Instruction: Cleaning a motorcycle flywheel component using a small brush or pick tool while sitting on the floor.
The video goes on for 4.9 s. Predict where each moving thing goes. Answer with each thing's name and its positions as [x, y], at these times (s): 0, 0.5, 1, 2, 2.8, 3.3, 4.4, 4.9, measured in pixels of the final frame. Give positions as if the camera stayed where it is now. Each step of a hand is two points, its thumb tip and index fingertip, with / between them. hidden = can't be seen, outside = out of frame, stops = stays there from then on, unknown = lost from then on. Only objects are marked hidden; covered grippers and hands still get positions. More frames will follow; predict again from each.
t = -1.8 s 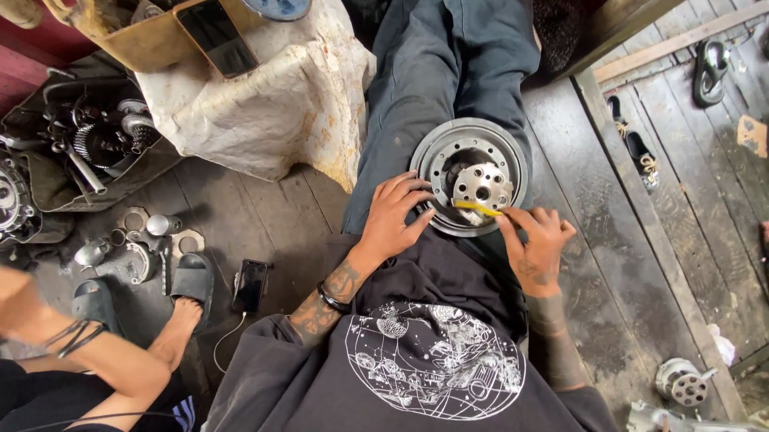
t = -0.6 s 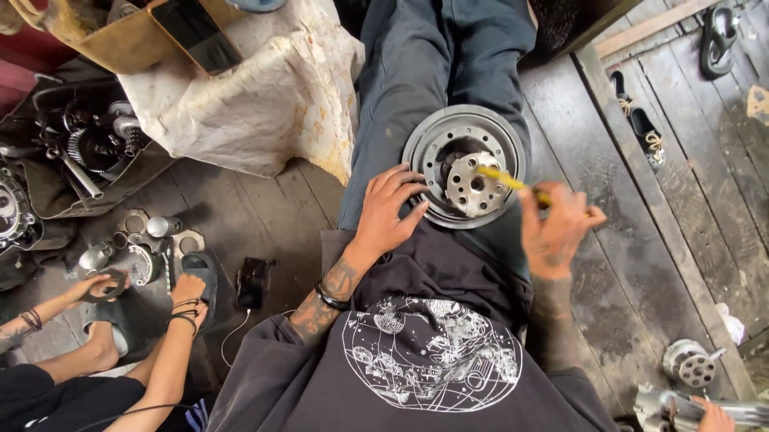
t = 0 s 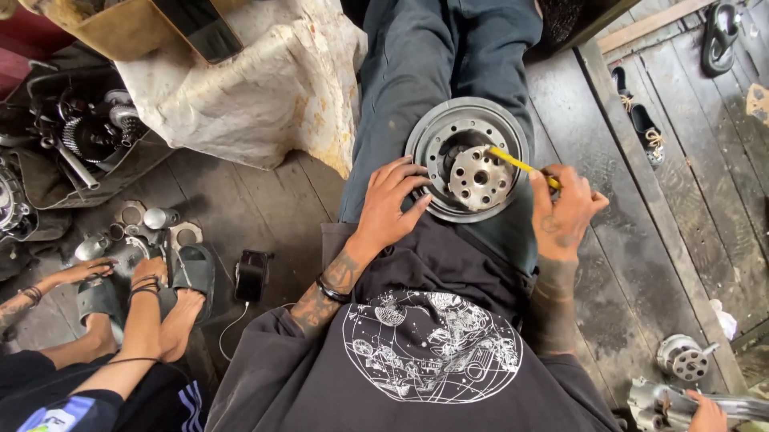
yellow-handled wire brush: [524, 167] [477, 194] [518, 169] [517, 209] [560, 208] [554, 205] stops
perforated steel hub with sleeve: [481, 178] [481, 178] [481, 178] [481, 178] [492, 162] [487, 167] [494, 167] [496, 166]
left hand: [431, 194]/[430, 183] [431, 195]/[430, 183] [432, 195]/[432, 183] [436, 193]/[435, 182] [510, 209]/[520, 147] [510, 198]/[521, 159] [523, 187]/[508, 154] [536, 182]/[510, 164]
right hand: [531, 173]/[543, 175] [485, 197]/[497, 196] [523, 171]/[532, 177] [514, 208]/[529, 208] [569, 214]/[571, 206] [564, 208]/[557, 202] [561, 206]/[550, 205] [563, 207]/[550, 206]

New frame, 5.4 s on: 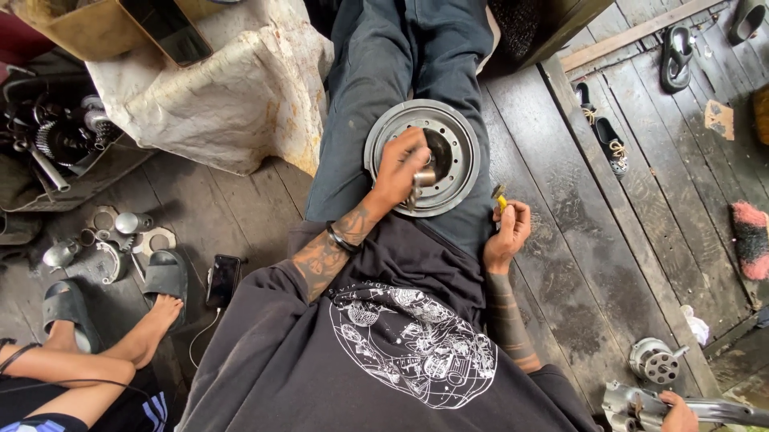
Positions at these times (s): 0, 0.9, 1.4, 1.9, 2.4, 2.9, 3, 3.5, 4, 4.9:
yellow-handled wire brush: [502, 204] [495, 205] [495, 208] [495, 209] [494, 207] [493, 207] [493, 207] [493, 207] [493, 206] [474, 193]
perforated steel hub with sleeve: [417, 174] [410, 171] [410, 158] [402, 156] [395, 161] [425, 176] [422, 172] [403, 152] [414, 151] [410, 153]
left hand: [428, 145]/[419, 162] [412, 147]/[432, 122] [405, 119]/[425, 98] [402, 138]/[421, 134] [417, 172]/[390, 116] [424, 192]/[446, 144] [421, 188]/[443, 136] [399, 152]/[421, 110] [418, 142]/[433, 109] [410, 128]/[422, 110]
right hand: [511, 206]/[502, 207] [502, 205]/[497, 204] [506, 207]/[499, 203] [506, 207]/[500, 204] [505, 206]/[500, 203] [505, 204]/[498, 202] [505, 204]/[498, 202] [506, 203]/[498, 201] [505, 202]/[497, 200] [475, 195]/[482, 193]

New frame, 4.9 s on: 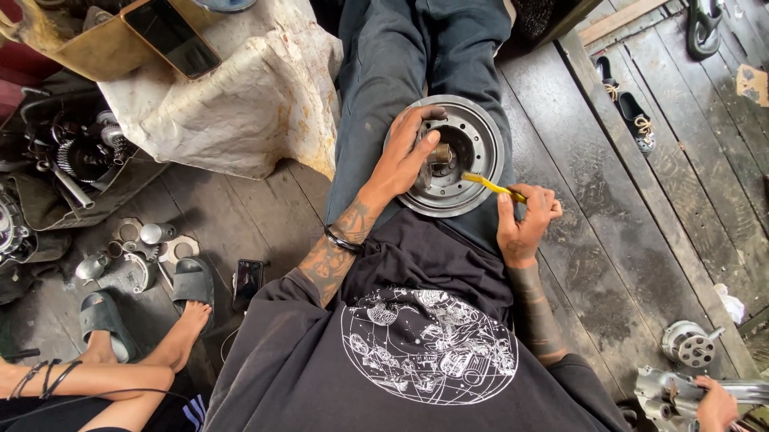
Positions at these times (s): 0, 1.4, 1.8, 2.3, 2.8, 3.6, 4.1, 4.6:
yellow-handled wire brush: [501, 190] [495, 184] [491, 177] [486, 179] [490, 173] stops
left hand: [435, 130]/[445, 109] [438, 141]/[441, 112] [462, 175]/[455, 121] [447, 162]/[450, 121] [451, 163]/[450, 124] [438, 145]/[447, 123] stops
right hand: [502, 191]/[510, 189] [494, 184]/[503, 178] [492, 180]/[501, 177] [487, 180]/[495, 179] [497, 178]/[502, 175] [500, 176]/[503, 171] [504, 172]/[505, 169] [497, 178]/[502, 176]

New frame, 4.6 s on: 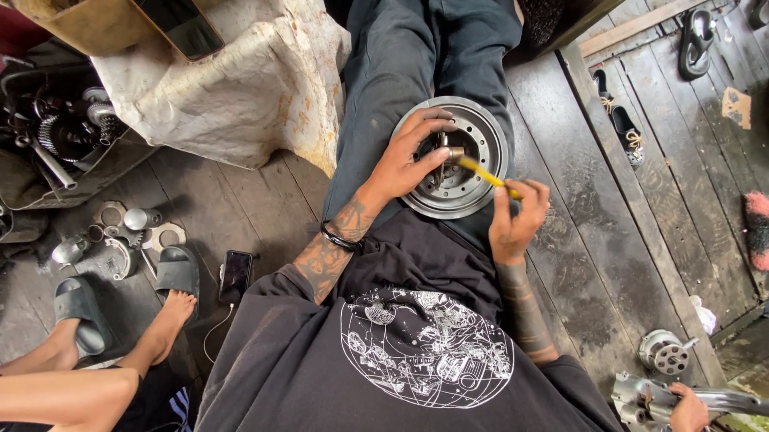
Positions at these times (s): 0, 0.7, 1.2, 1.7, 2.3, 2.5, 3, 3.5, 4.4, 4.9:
yellow-handled wire brush: [495, 181] [502, 177] [502, 178] [491, 184] [493, 182] [484, 184] [501, 178] [497, 181] [494, 179] [499, 153]
right hand: [501, 185]/[505, 183] [510, 183]/[513, 180] [510, 180]/[513, 178] [495, 186]/[502, 185] [499, 184]/[505, 184] [491, 188]/[498, 187] [510, 182]/[513, 180] [507, 183]/[509, 182] [509, 181]/[508, 185] [513, 135]/[517, 150]

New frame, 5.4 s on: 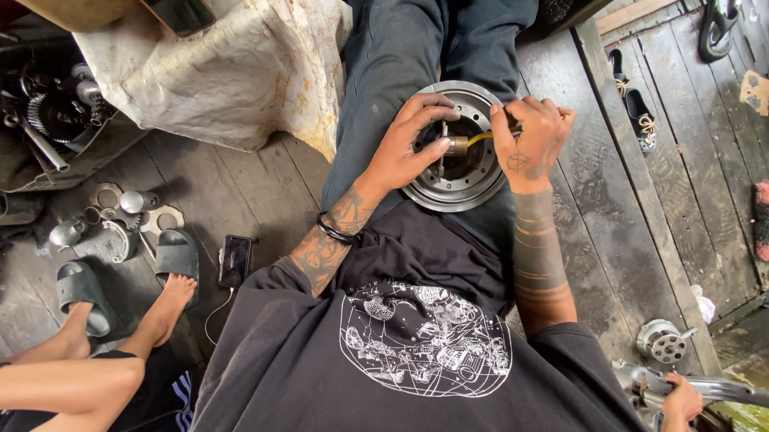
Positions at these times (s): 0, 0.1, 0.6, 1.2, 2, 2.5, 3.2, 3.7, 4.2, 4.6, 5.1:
yellow-handled wire brush: [490, 136] [487, 137] [510, 134] [509, 147] [506, 139] [498, 158] [510, 154] [505, 134] [499, 158] [504, 147] [505, 154]
right hand: [500, 103]/[502, 124] [497, 111]/[504, 135] [544, 115]/[544, 126] [552, 153]/[551, 147] [553, 132]/[546, 130] [542, 162]/[531, 171] [550, 166]/[555, 158] [539, 125]/[542, 122] [543, 164]/[536, 168] [557, 145]/[551, 152] [557, 144]/[550, 164]

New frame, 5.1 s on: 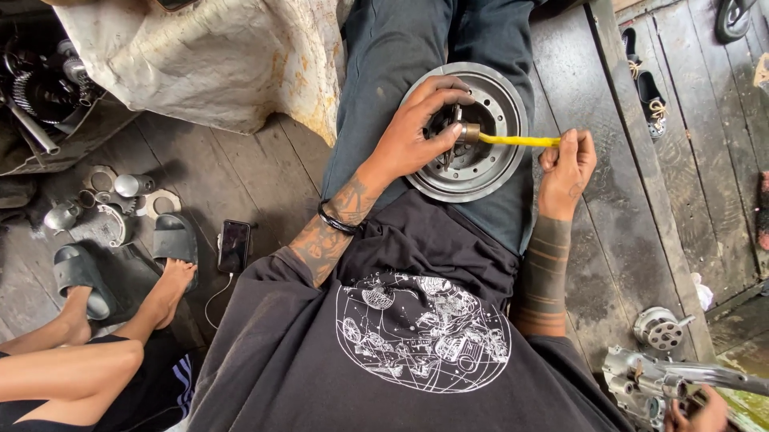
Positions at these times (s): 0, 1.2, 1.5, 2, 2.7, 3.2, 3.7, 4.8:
yellow-handled wire brush: [517, 140] [521, 138] [491, 139] [490, 138] [385, 133] [461, 214] [519, 181] [535, 167]
perforated steel hub with sleeve: [460, 132] [456, 132] [457, 133] [455, 131] [466, 132] [466, 132] [466, 132] [437, 141]
left hand: [460, 125]/[474, 102] [455, 126]/[469, 100] [458, 126]/[469, 96] [429, 143]/[435, 109] [343, 146]/[345, 133] [402, 204]/[409, 194] [452, 173]/[454, 147] [451, 164]/[452, 112]
right hand: [573, 131]/[565, 153] [553, 141]/[550, 147] [517, 131]/[512, 161] [533, 131]/[518, 158] [550, 132]/[530, 134] [504, 195]/[501, 168] [548, 187]/[532, 182] [568, 175]/[557, 172]

